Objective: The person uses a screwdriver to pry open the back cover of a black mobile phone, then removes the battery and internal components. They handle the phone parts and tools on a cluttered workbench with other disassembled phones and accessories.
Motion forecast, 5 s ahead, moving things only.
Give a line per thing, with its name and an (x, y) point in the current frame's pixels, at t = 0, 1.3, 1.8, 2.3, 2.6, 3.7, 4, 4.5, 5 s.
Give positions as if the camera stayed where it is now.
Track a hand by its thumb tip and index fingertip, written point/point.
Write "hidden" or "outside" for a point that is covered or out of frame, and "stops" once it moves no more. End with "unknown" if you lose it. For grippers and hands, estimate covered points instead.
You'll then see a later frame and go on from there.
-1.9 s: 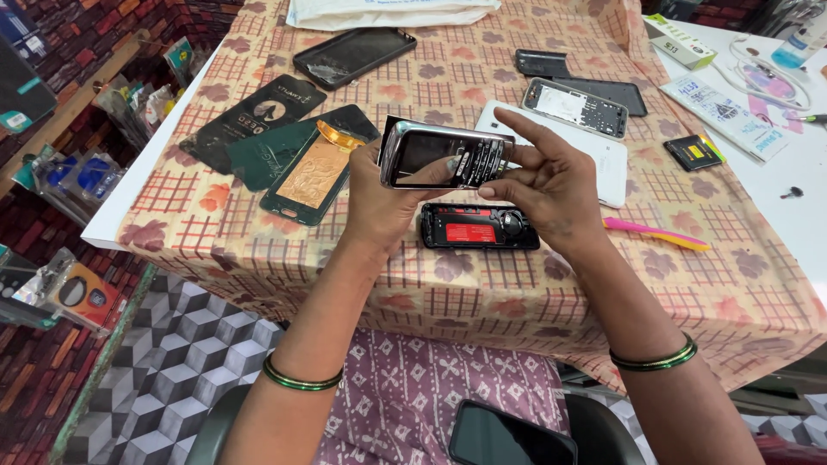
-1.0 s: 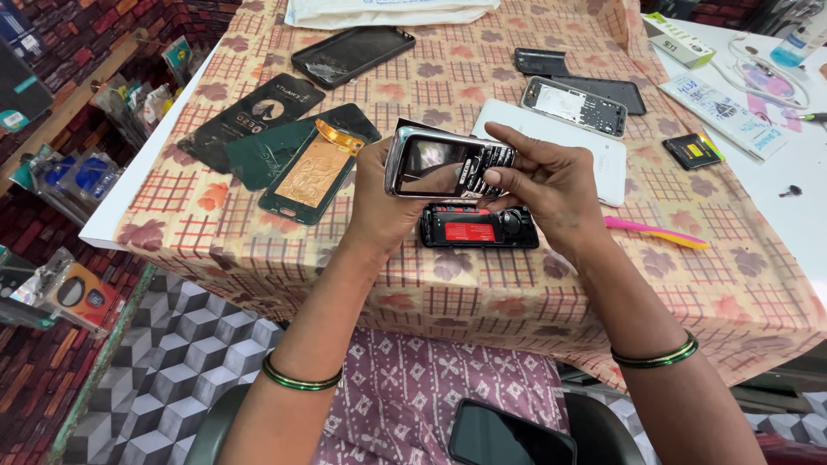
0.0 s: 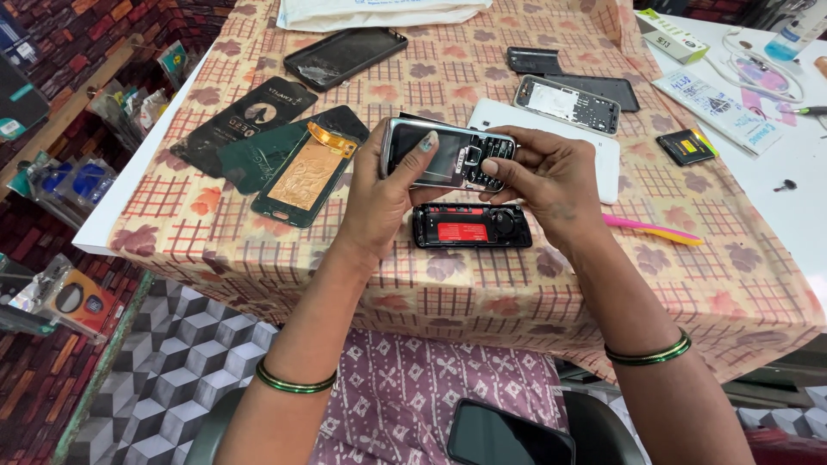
black and silver keypad phone front assembly: (450, 156) (437, 151) (446, 153) (447, 166) (449, 169) (458, 185) (458, 183) (451, 161) (456, 164)
left hand: (432, 139)/(430, 132) (417, 131)/(418, 123) (424, 137)/(424, 135) (432, 149)/(428, 138) (437, 154)/(448, 150) (443, 156)/(470, 159) (452, 167)/(468, 165) (419, 139)/(447, 139) (433, 149)/(458, 145)
right hand: (488, 165)/(488, 134) (500, 156)/(495, 143) (510, 143)/(509, 141) (517, 142)/(510, 143) (521, 140)/(510, 143) (524, 142)/(500, 153) (526, 143)/(502, 155) (524, 141)/(505, 133) (525, 138)/(512, 133)

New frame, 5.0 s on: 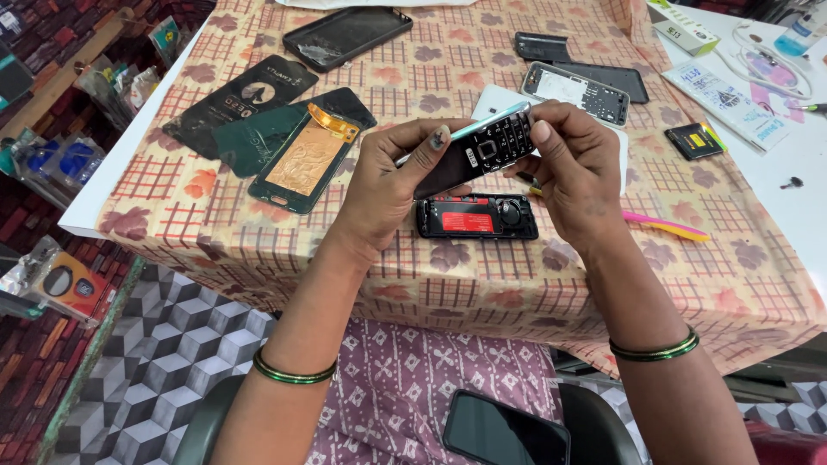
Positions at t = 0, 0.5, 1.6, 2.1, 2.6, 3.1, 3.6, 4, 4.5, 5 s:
black and silver keypad phone front assembly: (465, 151) (469, 163) (463, 156) (453, 140) (456, 143) (451, 135) (461, 136) (460, 138) (467, 133) (461, 155)
left hand: (445, 134)/(469, 131) (455, 146)/(476, 143) (441, 132)/(464, 136) (420, 120)/(453, 124) (421, 122)/(440, 136) (426, 120)/(441, 118) (462, 162)/(457, 132) (461, 162)/(456, 136) (447, 132)/(458, 129) (450, 139)/(459, 131)
right hand: (538, 126)/(524, 121) (527, 134)/(526, 124) (538, 133)/(534, 125) (553, 120)/(526, 124) (531, 134)/(525, 124) (518, 145)/(520, 113) (494, 159)/(518, 101) (497, 158)/(516, 115) (507, 143)/(522, 109) (498, 158)/(505, 118)

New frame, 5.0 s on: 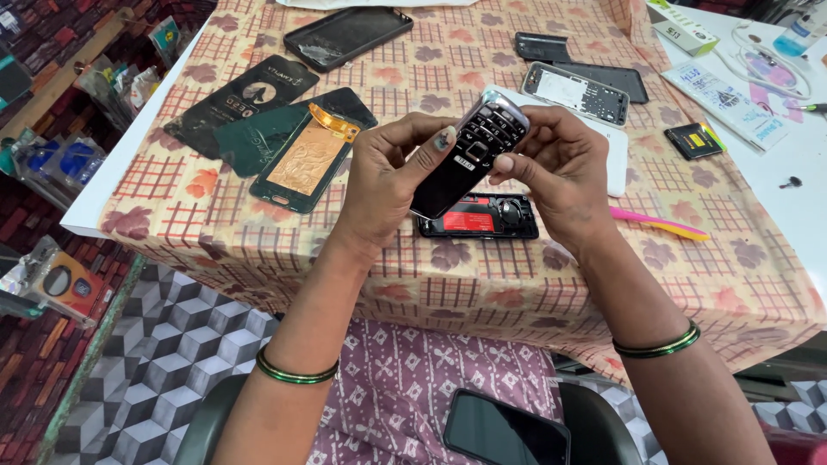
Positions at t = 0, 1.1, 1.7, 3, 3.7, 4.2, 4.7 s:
black and silver keypad phone front assembly: (463, 155) (494, 111) (491, 106) (484, 119) (473, 128) (458, 125) (459, 104)
left hand: (451, 139)/(460, 131) (449, 139)/(452, 110) (431, 125)/(428, 106) (416, 116)/(421, 97) (406, 110)/(417, 101) (389, 105)/(395, 94) (418, 115)/(421, 114)
right hand: (499, 158)/(506, 119) (537, 121)/(556, 91) (543, 109)/(543, 92) (566, 111)/(560, 89) (558, 115)/(544, 120) (535, 122)/(521, 125) (540, 120)/(527, 123)

